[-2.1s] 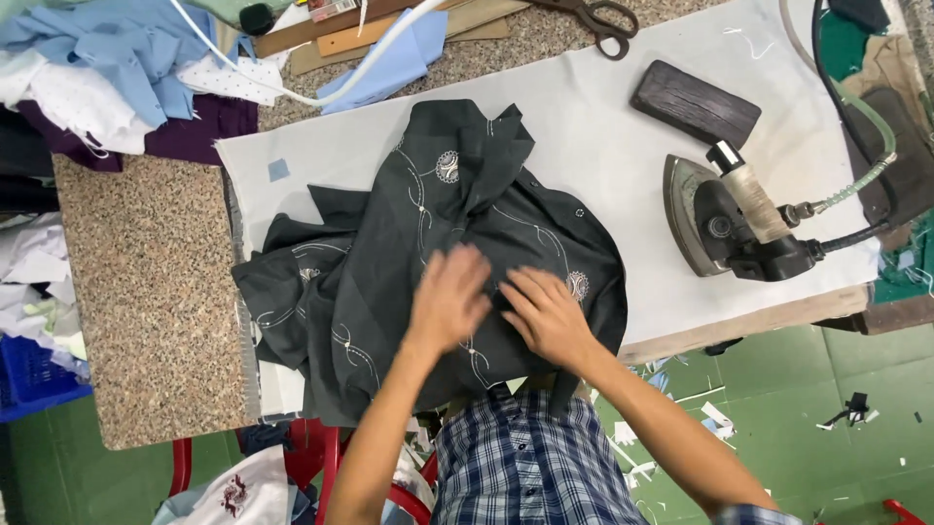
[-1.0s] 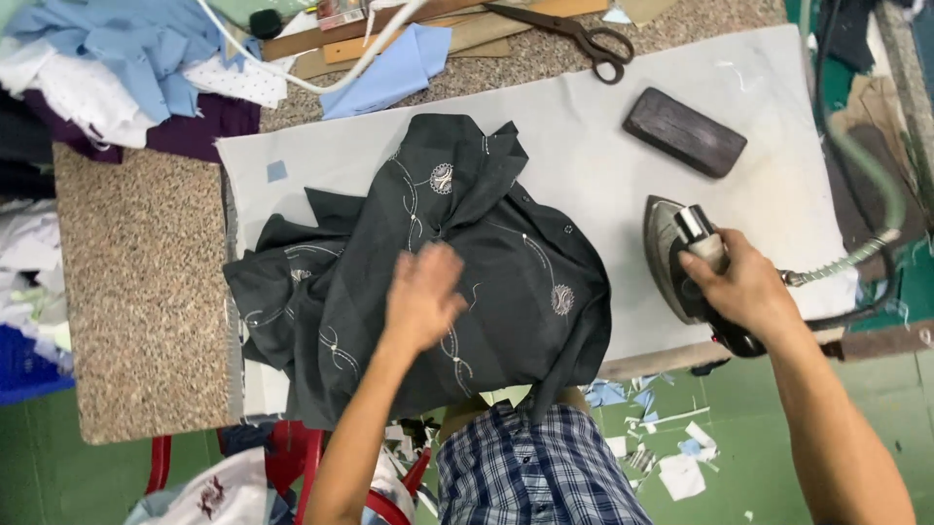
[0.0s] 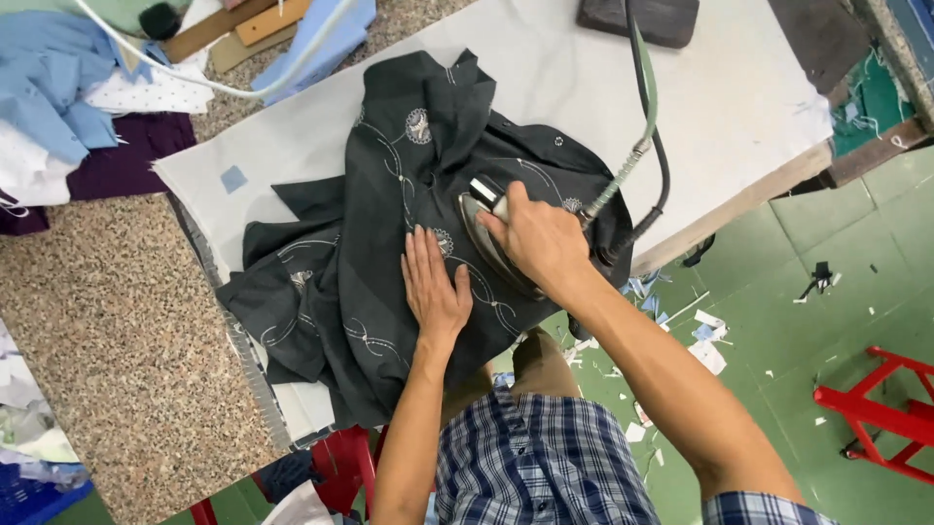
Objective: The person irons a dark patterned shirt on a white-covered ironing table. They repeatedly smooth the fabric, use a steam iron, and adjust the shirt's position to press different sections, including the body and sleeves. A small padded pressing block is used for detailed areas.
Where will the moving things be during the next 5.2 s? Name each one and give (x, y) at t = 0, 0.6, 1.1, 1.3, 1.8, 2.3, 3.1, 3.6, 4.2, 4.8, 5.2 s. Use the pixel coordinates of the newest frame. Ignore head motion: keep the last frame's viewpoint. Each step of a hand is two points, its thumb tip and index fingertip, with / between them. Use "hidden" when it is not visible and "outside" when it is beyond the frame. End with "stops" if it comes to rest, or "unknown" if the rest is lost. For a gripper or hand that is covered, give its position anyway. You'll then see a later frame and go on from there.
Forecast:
dark patterned shirt: (416, 248) (426, 244) (436, 228) (443, 228) (439, 228) (429, 251) (426, 207) (446, 222) (441, 223) (427, 244) (411, 252)
steam iron: (514, 241) (561, 281) (722, 217) (712, 125) (705, 87) (708, 99) (708, 99) (708, 99) (704, 97) (528, 245) (499, 252)
left hand: (463, 264)/(430, 231) (461, 264)/(432, 232) (500, 255)/(463, 223) (536, 260)/(495, 230) (500, 344)/(475, 329) (609, 353)/(526, 319) (397, 360)/(391, 345) (434, 399)/(409, 389) (537, 272)/(497, 233) (466, 380)/(436, 355) (448, 413)/(415, 395)
right hand: (484, 219)/(516, 215) (543, 266)/(569, 257) (702, 190)/(721, 175) (701, 89)/(728, 85) (736, 115)/(733, 68) (581, 260)/(584, 277) (597, 157)/(604, 164) (629, 180)/(639, 156) (684, 76)/(703, 69) (496, 233)/(518, 209) (454, 235)/(488, 218)

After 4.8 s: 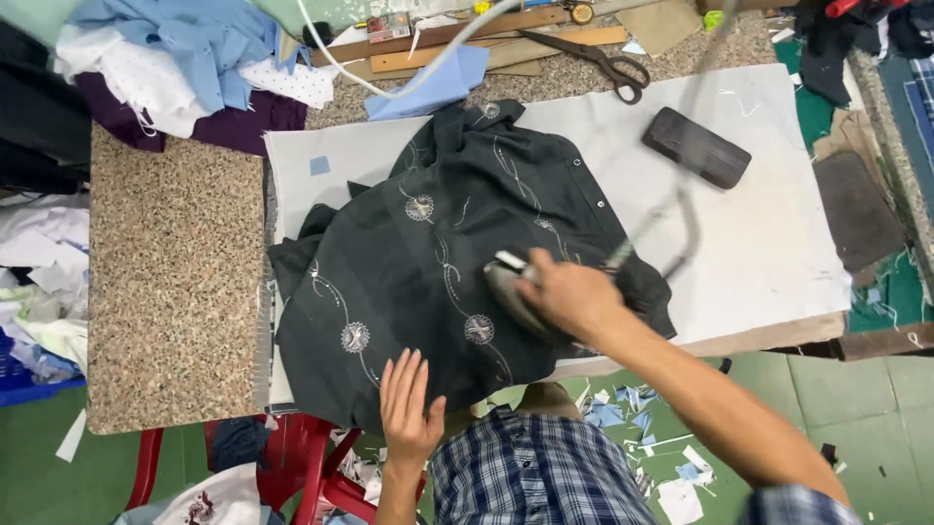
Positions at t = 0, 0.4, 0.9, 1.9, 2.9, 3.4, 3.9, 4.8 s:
dark patterned shirt: (455, 270) (439, 272) (472, 268) (488, 276) (418, 301) outside (406, 453) (515, 370)
steam iron: (540, 299) (516, 296) (648, 313) (705, 164) stops
oval padded pressing block: hidden hidden hidden hidden hidden (500, 305) (584, 253) (584, 253)
left hand: (445, 396)/(428, 365) (417, 423)/(394, 395) (526, 329)/(485, 295) (446, 252)/(449, 250) (246, 315)/(211, 336) outside (369, 489)/(358, 502) (469, 401)/(456, 402)
right hand: (516, 279)/(542, 268) (481, 270)/(515, 267) (620, 277)/(642, 271) (685, 119)/(713, 132) (693, 113)/(711, 108) (523, 253)/(543, 245) (570, 370)/(557, 362) (484, 332)/(514, 347)

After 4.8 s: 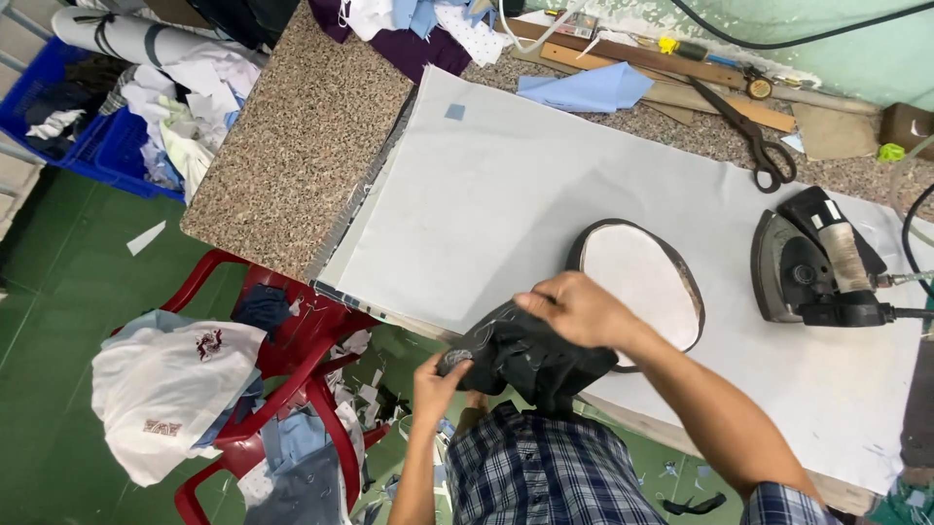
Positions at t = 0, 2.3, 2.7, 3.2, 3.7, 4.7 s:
dark patterned shirt: (528, 357) (477, 243) (536, 218) (524, 221) (501, 225) (507, 228)
steam iron: (814, 267) (814, 267) (814, 267) (820, 271) (673, 321) (669, 326)
left hand: (473, 365)/(461, 359) (601, 72)/(603, 71) (645, 325)/(642, 267) (640, 330)/(645, 253) (602, 333)/(622, 245) (596, 337)/(614, 243)
right hand: (525, 300)/(543, 328) (602, 340)/(599, 341) (776, 306)/(835, 276) (814, 242)/(834, 238) (662, 297)/(684, 297) (666, 295)/(686, 315)

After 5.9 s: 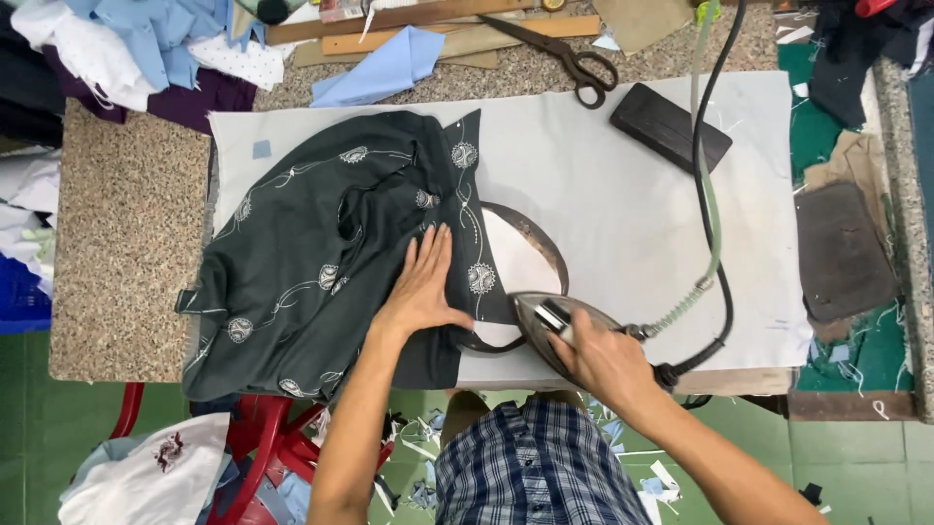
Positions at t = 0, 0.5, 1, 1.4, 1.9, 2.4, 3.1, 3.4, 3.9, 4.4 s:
dark patterned shirt: (339, 255) (335, 267) (332, 270) (341, 291) (327, 302) (319, 287) (320, 302) (316, 300) (321, 299) (326, 301)
steam iron: (576, 343) (640, 275) (640, 260) (637, 259) (532, 294) (469, 241) (483, 296) (482, 311) (490, 274) (491, 291)
left hand: (478, 330)/(451, 230) (543, 298)/(518, 249) (501, 293)/(475, 242) (486, 325)/(477, 297) (464, 313)/(469, 276) (457, 305)/(445, 246) stops
right hand: (551, 339)/(575, 334) (625, 254)/(661, 242) (622, 321)/(649, 264) (641, 289)/(667, 238) (520, 280)/(554, 248) (463, 217)/(496, 224) (479, 264)/(509, 277) (480, 278)/(508, 297) (492, 240)/(520, 259) (489, 256)/(516, 273)

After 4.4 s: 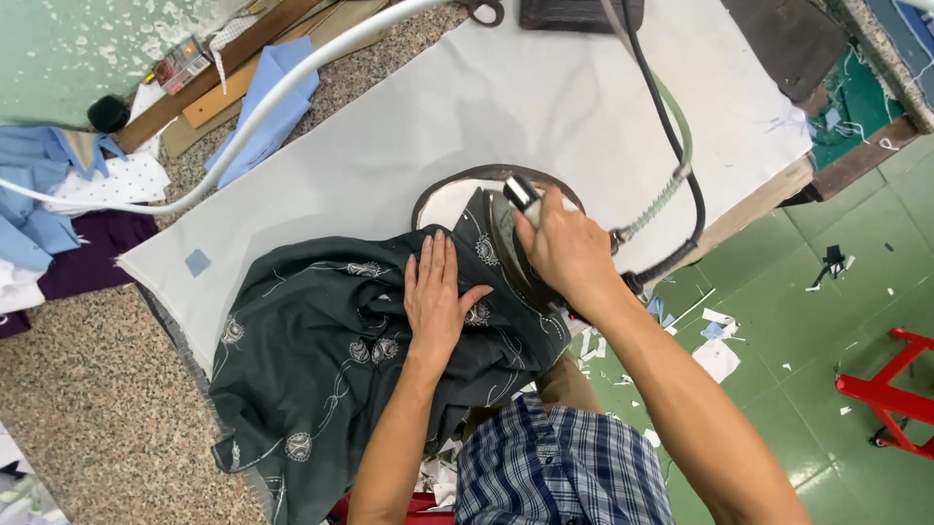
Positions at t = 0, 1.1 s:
steam iron: (537, 248) (514, 192)
right hand: (513, 216)/(545, 218) (482, 163)/(511, 159)

